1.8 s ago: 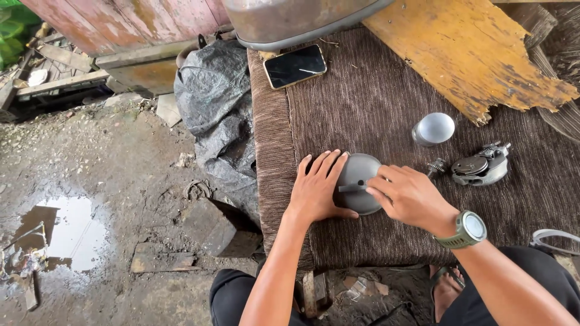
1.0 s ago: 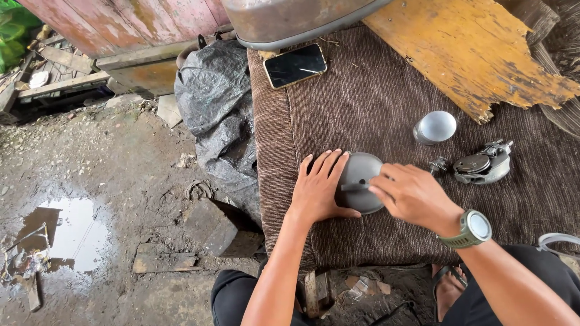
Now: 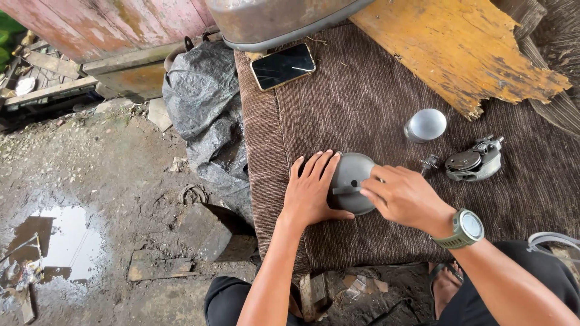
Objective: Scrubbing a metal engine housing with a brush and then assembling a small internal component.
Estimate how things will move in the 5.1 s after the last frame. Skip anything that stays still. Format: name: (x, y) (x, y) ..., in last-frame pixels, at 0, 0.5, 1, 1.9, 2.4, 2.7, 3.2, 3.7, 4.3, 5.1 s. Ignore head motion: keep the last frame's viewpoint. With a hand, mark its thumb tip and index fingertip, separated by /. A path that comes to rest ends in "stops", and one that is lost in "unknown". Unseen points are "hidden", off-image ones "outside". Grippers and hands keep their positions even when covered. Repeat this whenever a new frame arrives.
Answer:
dark scrubbing brush: (358, 189) (369, 182) (371, 187) (376, 194) (381, 187) (377, 192) (382, 187) (372, 195) (381, 188) (382, 187)
right hand: (362, 192)/(366, 191) (373, 181)/(378, 184) (372, 188)/(377, 189) (371, 193)/(375, 194) (381, 182)/(386, 185) (376, 191)/(381, 193) (383, 182)/(388, 184) (373, 196)/(374, 194) (382, 186)/(385, 186) (384, 185)/(386, 185)

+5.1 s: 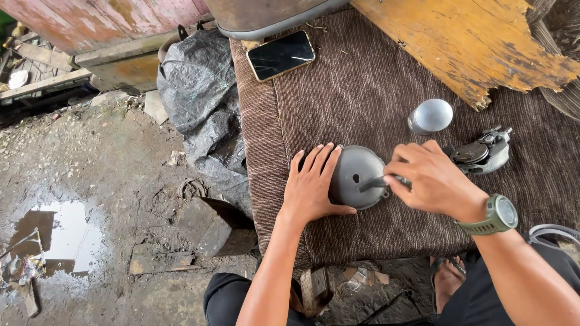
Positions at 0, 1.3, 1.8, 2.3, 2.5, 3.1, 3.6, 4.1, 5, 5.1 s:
dark scrubbing brush: (384, 181) (376, 190) (391, 179) (383, 183) (397, 161) (498, 116) (423, 157) (425, 150) (384, 152) (391, 137)
small threaded gear shaft with nut: (434, 157) (434, 157) (434, 157) (434, 157) (434, 157) (434, 157) (434, 157) (425, 162) (342, 185) (343, 183)
left hand: (351, 214)/(338, 148) (352, 215)/(338, 148) (352, 214)/(338, 148) (351, 214)/(338, 148) (356, 214)/(337, 147) (359, 202)/(338, 154) (358, 212)/(342, 162) (359, 209)/(342, 164) (336, 179)/(339, 168) (334, 177)/(336, 167)
right hand: (386, 179)/(389, 179) (376, 190)/(381, 189) (390, 175)/(398, 174) (382, 182)/(386, 182) (401, 160)/(406, 166) (490, 119)/(495, 118) (434, 163)/(437, 154) (435, 158)/(430, 138) (387, 162)/(385, 139) (394, 151)/(392, 134)

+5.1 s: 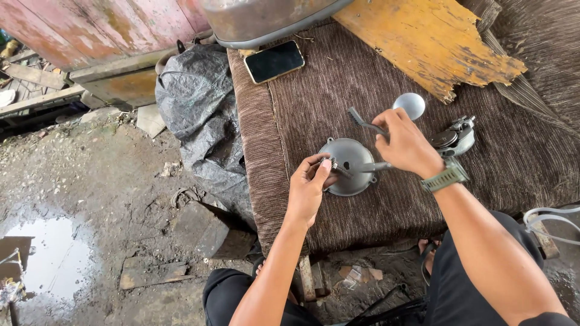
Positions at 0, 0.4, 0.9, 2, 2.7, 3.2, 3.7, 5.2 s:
dark scrubbing brush: (375, 129) (360, 129) (368, 132) stops
right hand: (378, 140)/(376, 126) (362, 133)/(363, 126) (339, 161)/(332, 162) (341, 168)/(339, 152) (339, 159)/(339, 160) (340, 163)/(340, 157) (343, 162)/(343, 156) (347, 162)/(344, 156)

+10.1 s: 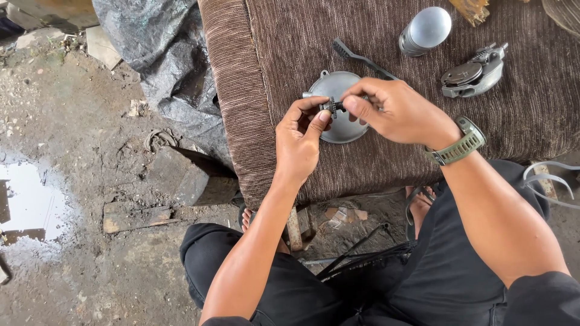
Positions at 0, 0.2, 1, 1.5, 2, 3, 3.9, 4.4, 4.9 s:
right hand: (348, 100)/(345, 102) (349, 112)/(344, 96) (349, 111)/(344, 90) (345, 106)/(342, 86) (349, 102)/(347, 99) (348, 111)/(345, 87) (348, 101)/(345, 93) stops

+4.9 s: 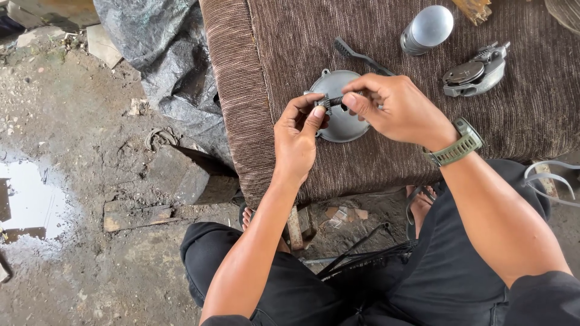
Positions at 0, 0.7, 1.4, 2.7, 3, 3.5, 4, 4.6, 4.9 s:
right hand: (348, 97)/(345, 94) (352, 105)/(346, 84) (349, 99)/(347, 93) (350, 92)/(351, 100) (351, 102)/(347, 86) (349, 100)/(348, 91) (349, 96)/(351, 104) (351, 95)/(350, 99) (346, 110)/(347, 83)

